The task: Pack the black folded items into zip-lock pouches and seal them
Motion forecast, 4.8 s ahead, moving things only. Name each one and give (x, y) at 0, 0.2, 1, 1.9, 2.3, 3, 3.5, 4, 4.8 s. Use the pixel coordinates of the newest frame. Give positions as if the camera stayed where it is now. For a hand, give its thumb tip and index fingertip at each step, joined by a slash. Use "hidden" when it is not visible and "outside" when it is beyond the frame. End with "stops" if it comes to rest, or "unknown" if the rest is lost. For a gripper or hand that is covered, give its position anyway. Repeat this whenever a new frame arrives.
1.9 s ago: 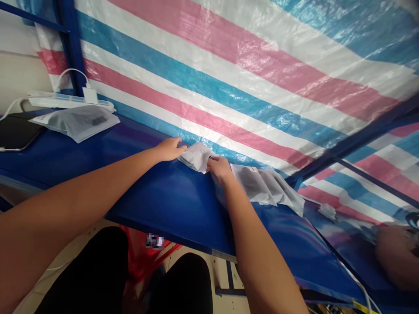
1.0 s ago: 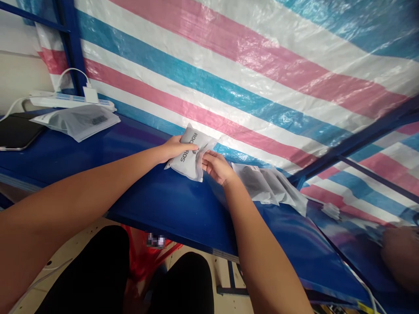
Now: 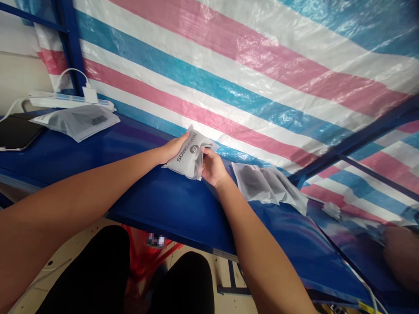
frosted zip-lock pouch with logo: (190, 154) (189, 155) (187, 157) (186, 160) (187, 157) (187, 154) (186, 155) (182, 156) (181, 161)
black folded fabric item: hidden hidden hidden hidden (211, 150) (213, 149) (208, 153) (206, 158) (204, 159)
left hand: (192, 131)/(193, 145) (191, 134)/(192, 144) (193, 132)/(191, 139) (185, 135)/(186, 141) (180, 135)/(181, 140) (185, 136)/(178, 141) (183, 145)/(179, 141) (177, 144)/(172, 135) (184, 152)/(183, 147)
right hand: (200, 148)/(194, 149) (200, 150)/(193, 150) (199, 153)/(191, 153) (197, 154)/(190, 149) (197, 150)/(194, 146) (205, 143)/(203, 143) (197, 149)/(196, 149) (202, 152)/(200, 152) (204, 152)/(204, 151)

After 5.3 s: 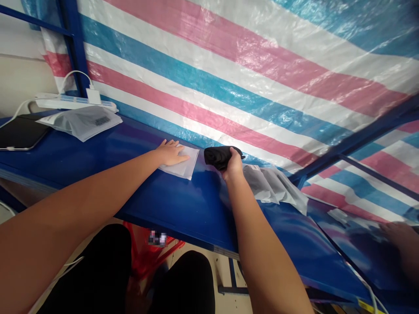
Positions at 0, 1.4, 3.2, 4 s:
frosted zip-lock pouch with logo: (183, 163) (177, 158) (178, 149) (187, 142)
black folded fabric item: (219, 157) (202, 158) (205, 161) (202, 172)
left hand: (190, 157)/(185, 147) (192, 158)/(194, 154) (188, 154)/(180, 154) (194, 153)/(188, 155)
right hand: (229, 148)/(225, 150) (208, 145)/(201, 148) (207, 147)/(202, 151) (196, 156)/(196, 152)

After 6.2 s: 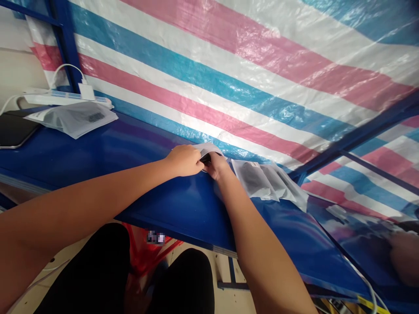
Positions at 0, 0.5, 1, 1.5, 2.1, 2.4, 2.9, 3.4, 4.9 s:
black folded fabric item: (206, 160) (205, 159) hidden hidden (201, 157) (204, 150) (208, 144) (211, 145) hidden
left hand: (199, 163)/(195, 166) (198, 161)/(194, 164) (199, 163)/(194, 167) (199, 165)/(193, 169) (195, 157)/(192, 162) (192, 151)/(189, 154) (190, 150)/(191, 153) (189, 151)/(190, 154) (181, 139)/(183, 139)

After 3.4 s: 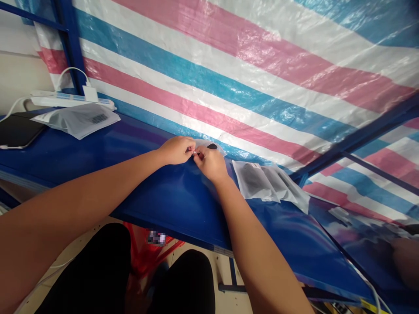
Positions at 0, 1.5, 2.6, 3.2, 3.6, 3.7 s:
frosted zip-lock pouch with logo: (205, 147) (201, 148) (208, 159) (239, 171) (236, 172) (242, 173)
left hand: (190, 152)/(191, 155) (182, 140)/(184, 140) (185, 157)/(197, 149) (187, 157)/(192, 149) stops
right hand: (196, 156)/(194, 155) (223, 154)/(221, 150) (187, 168)/(187, 163) (213, 176)/(215, 181) (217, 167)/(221, 171) (214, 161)/(217, 160)

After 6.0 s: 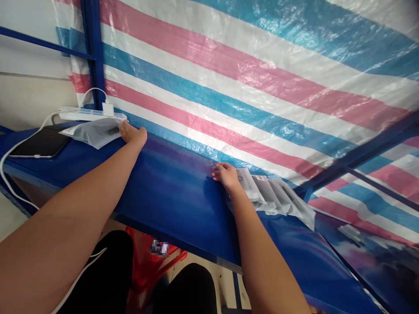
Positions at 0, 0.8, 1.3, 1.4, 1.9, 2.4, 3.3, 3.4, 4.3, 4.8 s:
frosted zip-lock pouch with dark contents: (98, 132) (142, 142) (176, 150) (177, 150) (178, 153) (178, 154) (184, 154) (184, 154) (208, 159) (207, 162)
right hand: (216, 166)/(216, 165) (212, 165)/(211, 166) (205, 166)/(204, 166) (206, 166)/(205, 166) (203, 165)/(201, 171) (200, 170)/(202, 172) (205, 164)/(206, 170) (204, 165)/(204, 171) (229, 163)/(231, 168) (219, 167)/(220, 169)

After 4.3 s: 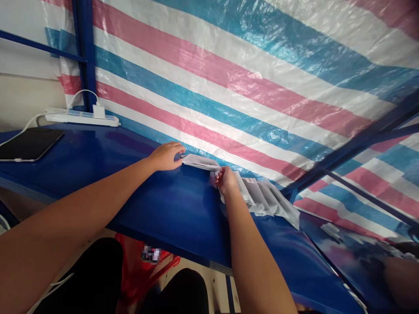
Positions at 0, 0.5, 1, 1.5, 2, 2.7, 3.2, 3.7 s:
frosted zip-lock pouch with dark contents: (200, 162) (199, 165) (200, 163) (200, 164) (200, 163) (200, 168) (191, 168) (194, 170)
left hand: (181, 160)/(185, 156) (190, 175)/(188, 175) (190, 173)/(187, 173) (191, 174)/(194, 169) (192, 168)/(189, 171) (190, 165)/(192, 165) (185, 156)/(182, 159) (193, 161)/(190, 165)
right hand: (221, 166)/(223, 171) (212, 171)/(212, 172) (212, 170)/(212, 169) (211, 171)/(211, 169) (202, 169)/(208, 169) (205, 167)/(208, 174) (203, 167)/(200, 171) (197, 164)/(196, 166)

